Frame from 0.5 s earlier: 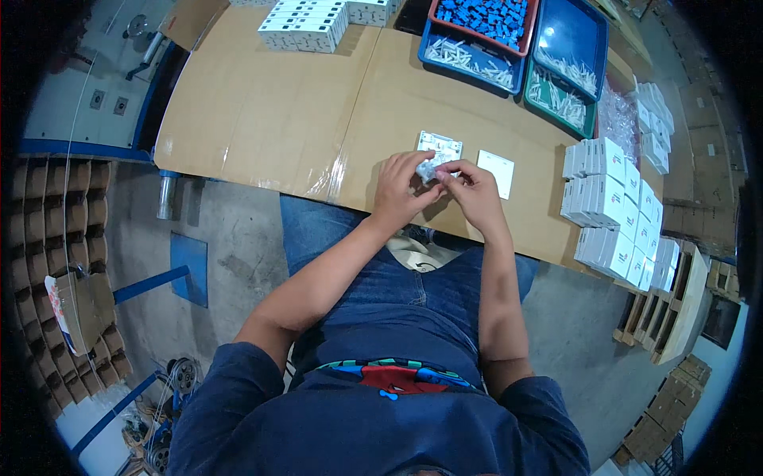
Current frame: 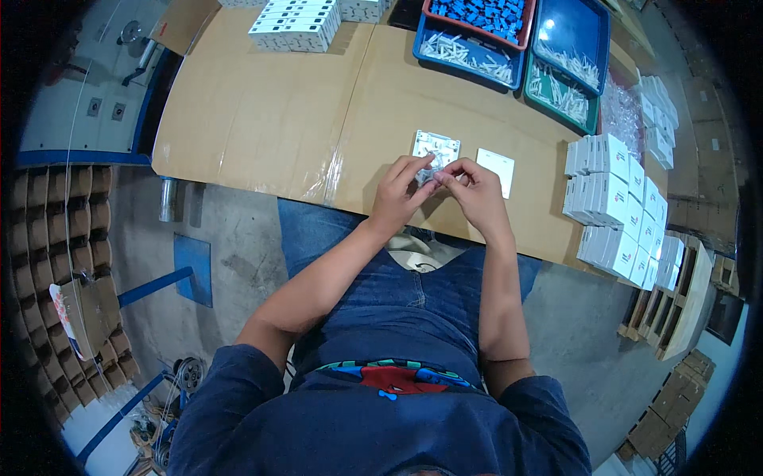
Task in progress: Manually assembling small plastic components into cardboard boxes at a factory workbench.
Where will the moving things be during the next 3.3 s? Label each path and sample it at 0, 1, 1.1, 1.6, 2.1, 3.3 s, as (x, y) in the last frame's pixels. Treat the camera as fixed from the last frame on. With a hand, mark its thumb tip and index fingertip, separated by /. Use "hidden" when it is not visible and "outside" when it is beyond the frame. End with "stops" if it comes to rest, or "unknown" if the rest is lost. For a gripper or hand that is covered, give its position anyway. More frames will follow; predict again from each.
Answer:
small white plastic stick: hidden hidden hidden (565, 43) (505, 139) (451, 168)
left hand: (433, 183)/(434, 157) (426, 183)/(419, 163) (426, 184)/(420, 164) (427, 184)/(419, 164) (433, 180)/(428, 157) (437, 187)/(440, 158)
right hand: (441, 177)/(444, 174) (555, 50)/(557, 51) (552, 53)/(555, 54) (563, 42)/(570, 48) (504, 141)/(502, 136) (452, 177)/(450, 170)

